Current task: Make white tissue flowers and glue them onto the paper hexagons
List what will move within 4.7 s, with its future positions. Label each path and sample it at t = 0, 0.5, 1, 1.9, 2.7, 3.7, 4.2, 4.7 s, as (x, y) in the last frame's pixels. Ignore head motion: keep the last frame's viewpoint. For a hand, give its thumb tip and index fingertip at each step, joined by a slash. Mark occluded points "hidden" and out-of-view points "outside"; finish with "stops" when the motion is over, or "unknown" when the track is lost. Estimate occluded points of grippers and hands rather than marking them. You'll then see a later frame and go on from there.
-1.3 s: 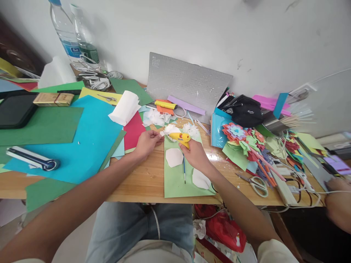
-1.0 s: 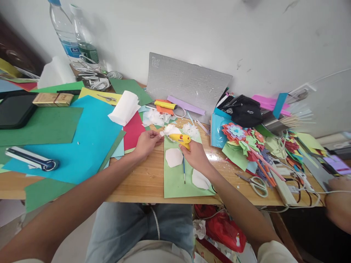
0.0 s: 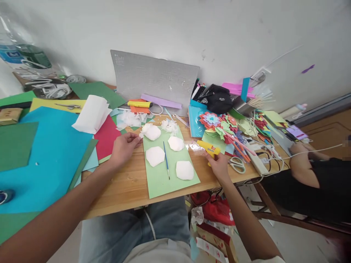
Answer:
thin blue paintbrush: (166, 160) (166, 160) (166, 160) (173, 138) (157, 136) (158, 136) stops
left hand: (143, 137)/(139, 140) (143, 138)/(139, 139) (143, 138)/(141, 139) (142, 136)/(143, 139) (142, 135)/(143, 138) (137, 134)/(138, 135) (140, 146)/(141, 149) (139, 145)/(139, 152)
right hand: (206, 153)/(207, 153) (202, 153)/(205, 151) (214, 157)/(214, 154) (174, 140)/(172, 142) (159, 137)/(157, 140) (159, 137)/(157, 140) (160, 135)/(158, 138) (160, 135)/(158, 138)

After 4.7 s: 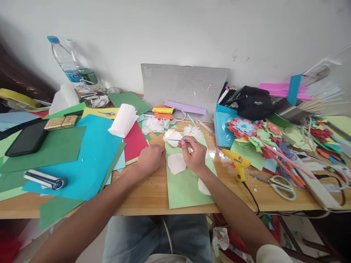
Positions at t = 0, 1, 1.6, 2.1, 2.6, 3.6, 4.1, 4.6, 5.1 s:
thin blue paintbrush: (183, 141) (194, 154) (192, 180) stops
small white tissue petal: hidden hidden (144, 123) (148, 126) (173, 145) (176, 151) (173, 152) (176, 153) (176, 154)
left hand: (161, 150)/(161, 157) (141, 127)/(143, 130) (143, 125)/(144, 126) (147, 127)/(148, 127) (169, 146)/(171, 145) (177, 149)/(175, 153) (174, 147)/(176, 154) (178, 150)/(176, 154) (178, 151)/(176, 154)
right hand: (184, 142)/(181, 144) (197, 161)/(191, 158) (206, 181)/(200, 172) (206, 181)/(207, 167) (205, 163)/(202, 156) (179, 152)/(177, 151) (180, 154)/(173, 152) (181, 151)/(179, 153) (177, 154)/(178, 157)

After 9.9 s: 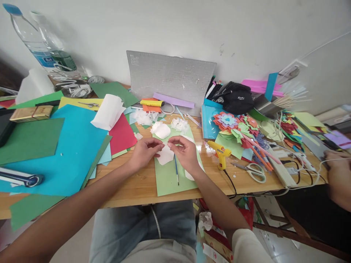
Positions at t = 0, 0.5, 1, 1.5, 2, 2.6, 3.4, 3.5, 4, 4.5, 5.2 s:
thin blue paintbrush: (176, 167) (177, 162) (175, 136) (165, 134) (165, 135) (159, 131) (161, 128) stops
small white tissue petal: (165, 143) (154, 137) (154, 133) stops
left hand: (165, 145)/(163, 146) (153, 138)/(153, 140) (153, 134)/(153, 135) (153, 134)/(154, 136) (153, 135)/(154, 136) (150, 139)/(152, 140) (152, 147)/(152, 153) (152, 148)/(152, 153) (152, 147)/(152, 153) (152, 138)/(155, 136) (150, 136)/(153, 135)
right hand: (171, 143)/(170, 142) (182, 169)/(180, 170) (175, 138)/(173, 139) (166, 135)/(164, 136) (165, 136)/(163, 136) (162, 132)/(160, 132) (163, 129)/(161, 129) (165, 130)/(163, 130) stops

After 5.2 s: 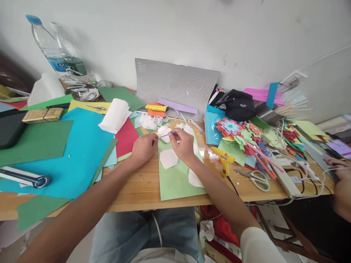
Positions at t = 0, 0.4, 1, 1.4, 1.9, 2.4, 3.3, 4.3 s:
thin blue paintbrush: (172, 134) (189, 149) (181, 167) (177, 169) stops
small white tissue petal: hidden hidden hidden (149, 129) (170, 152) (167, 146) stops
left hand: (156, 141)/(158, 140) (151, 134)/(153, 134) (143, 139)/(141, 142) (147, 131)/(147, 133) (172, 150)/(167, 153) (168, 146)/(166, 146) stops
right hand: (171, 134)/(170, 136) (188, 151)/(182, 148) (182, 177)/(173, 166) (182, 176)/(172, 166) (177, 153)/(176, 148) (169, 145)/(169, 146) (169, 147)/(169, 147) (167, 147)/(167, 151)

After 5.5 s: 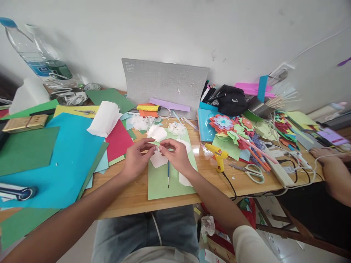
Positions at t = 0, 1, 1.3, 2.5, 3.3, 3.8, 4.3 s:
yellow hot glue gun: (218, 154) (218, 154) (218, 154) (218, 154) (222, 152) (170, 135) (166, 135)
small white tissue petal: (157, 147) (159, 148) (159, 148) (153, 141) (150, 137) stops
left hand: (157, 148)/(155, 141) (160, 148)/(159, 150) (160, 148)/(159, 150) (153, 143)/(151, 143) (151, 140)/(150, 141) (150, 137)/(147, 140) (150, 137)/(147, 139)
right hand: (160, 147)/(160, 147) (161, 146)/(161, 148) (160, 146)/(161, 147) (231, 168)/(228, 166) (217, 158)/(220, 158) (167, 142)/(179, 149) (165, 142)/(173, 148)

